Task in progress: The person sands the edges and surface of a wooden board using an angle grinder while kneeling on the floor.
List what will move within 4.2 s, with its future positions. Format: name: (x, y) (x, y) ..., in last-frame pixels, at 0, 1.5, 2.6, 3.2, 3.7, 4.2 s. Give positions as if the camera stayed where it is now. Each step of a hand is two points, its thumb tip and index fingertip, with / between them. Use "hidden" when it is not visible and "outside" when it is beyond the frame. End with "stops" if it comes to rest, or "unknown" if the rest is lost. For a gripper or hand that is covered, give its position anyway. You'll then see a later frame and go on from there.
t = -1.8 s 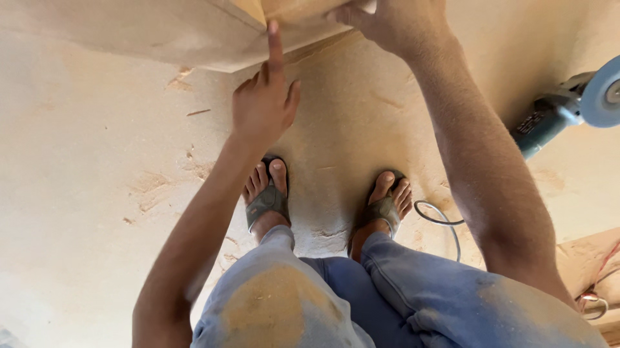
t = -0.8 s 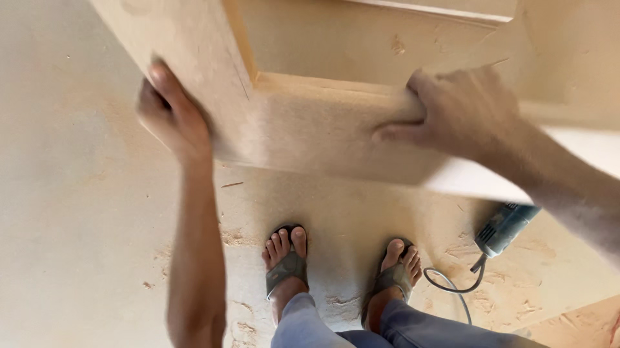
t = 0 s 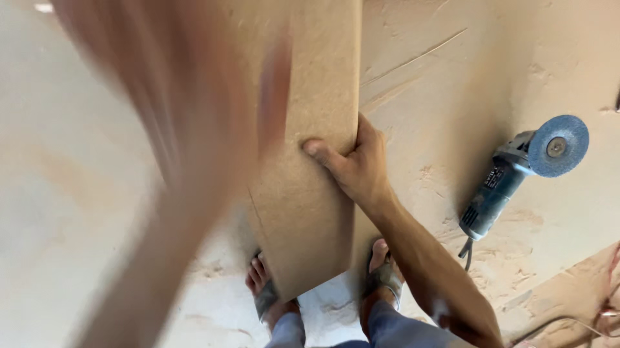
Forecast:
L-shaped wooden board: (315, 97) (183, 215) (151, 255) (165, 288) (208, 277) (224, 300)
left hand: (288, 175)/(211, 137) (121, 286)/(135, 295) outside outside outside (128, 240)/(154, 202)
right hand: (308, 145)/(329, 119) (339, 111)/(334, 95) (330, 121)/(315, 97) unknown

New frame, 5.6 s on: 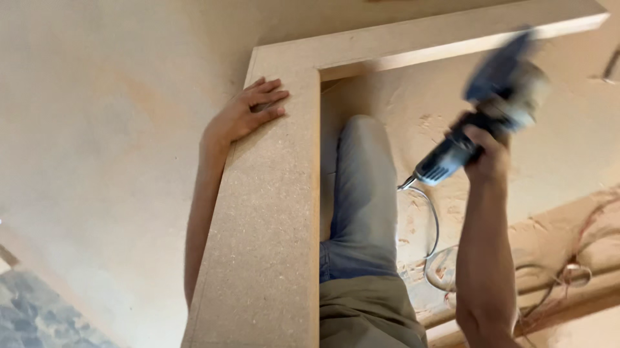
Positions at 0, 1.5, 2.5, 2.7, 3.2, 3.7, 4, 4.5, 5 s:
L-shaped wooden board: (276, 145) (264, 114) (262, 117) stops
angle grinder with blue disc: (480, 121) (365, 69) (343, 68) (342, 68) (346, 67) (344, 67) (347, 69) (365, 77) (358, 72)
left hand: (284, 114)/(286, 93) (253, 90)/(253, 75) stops
right hand: (471, 134)/(478, 106) (348, 85)/(372, 68) (335, 86)/(358, 71) (334, 86)/(357, 71) (336, 84)/(361, 69) (331, 82)/(354, 68) (334, 83)/(359, 73) (353, 87)/(375, 80) (345, 87)/(368, 77)

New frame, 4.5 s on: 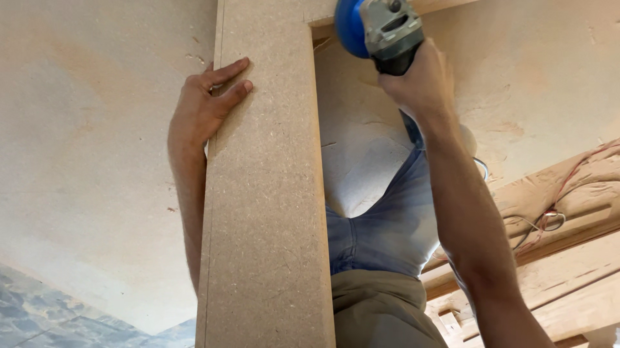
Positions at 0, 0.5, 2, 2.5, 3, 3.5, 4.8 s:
L-shaped wooden board: (266, 114) (267, 115) (264, 111) (258, 111) (260, 109) (255, 108) (249, 103)
angle grinder with blue disc: (393, 50) (386, 45) (368, 61) (417, 64) (372, 66) (418, 62) (429, 56)
left hand: (253, 86)/(248, 64) (253, 87)/(247, 64) (250, 84)/(246, 61) (247, 84)/(243, 61) (247, 85)/(240, 61) (243, 84)/(239, 62) (240, 83)/(233, 61)
right hand: (380, 67)/(407, 54) (371, 68)/(399, 52) (351, 76)/(380, 59) (395, 73)/(424, 59) (361, 83)/(391, 69) (398, 74)/(431, 57) (413, 73)/(443, 49)

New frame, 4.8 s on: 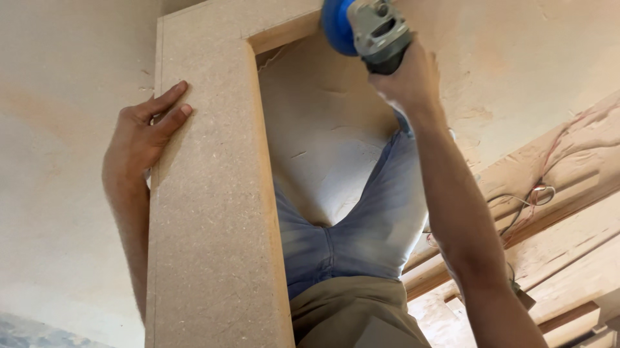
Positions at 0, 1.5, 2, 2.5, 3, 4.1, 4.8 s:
L-shaped wooden board: (208, 126) (208, 124) (209, 122) (212, 124) (205, 120) (201, 118) (222, 132)
angle grinder with blue disc: (384, 50) (394, 45) (456, 27) (385, 46) (460, 13) (363, 56) (480, 37)
left hand: (193, 108)/(185, 87) (191, 106)/(182, 87) (192, 105)/(184, 86) (192, 106)/(186, 88) (188, 105)/(181, 86) (186, 103)/(176, 83) (172, 142)/(156, 123)
right hand: (371, 70)/(397, 41) (380, 65)/(410, 36) (437, 44)/(465, 16) (378, 69)/(400, 32) (442, 31)/(468, 4) (357, 76)/(380, 42) (454, 49)/(467, 31)

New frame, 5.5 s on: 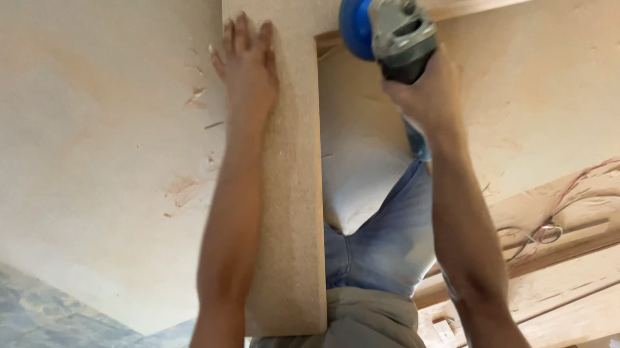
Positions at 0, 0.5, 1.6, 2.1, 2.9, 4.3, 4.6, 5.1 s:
angle grinder with blue disc: (405, 56) (380, 48) (380, 48) (484, 51) (383, 27) (367, 17) (406, 18) (586, 35)
left hand: (268, 52)/(268, 27) (272, 44)/(268, 15) (275, 47)/(268, 17) (270, 46)/(267, 19) (267, 47)/(261, 16) stops
right hand: (384, 75)/(413, 53) (364, 68)/(393, 49) (366, 67)/(398, 46) (460, 72)/(486, 56) (369, 51)/(384, 23) (363, 49)/(378, 14) (393, 46)/(408, 19) (556, 46)/(591, 15)

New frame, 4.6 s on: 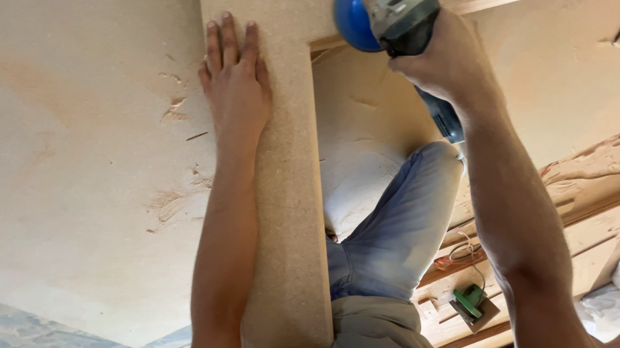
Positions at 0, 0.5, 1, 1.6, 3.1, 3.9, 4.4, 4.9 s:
angle grinder with blue disc: (409, 34) (572, 48) (450, 49) (376, 58) (545, 55) (372, 73) (368, 70) (453, 61)
right hand: (396, 62)/(410, 34) (545, 58)/(577, 28) (430, 77)/(453, 37) (362, 80)/(391, 50) (516, 69)/(535, 54) (357, 86)/(386, 58) (354, 87)/(382, 59) (433, 79)/(462, 51)

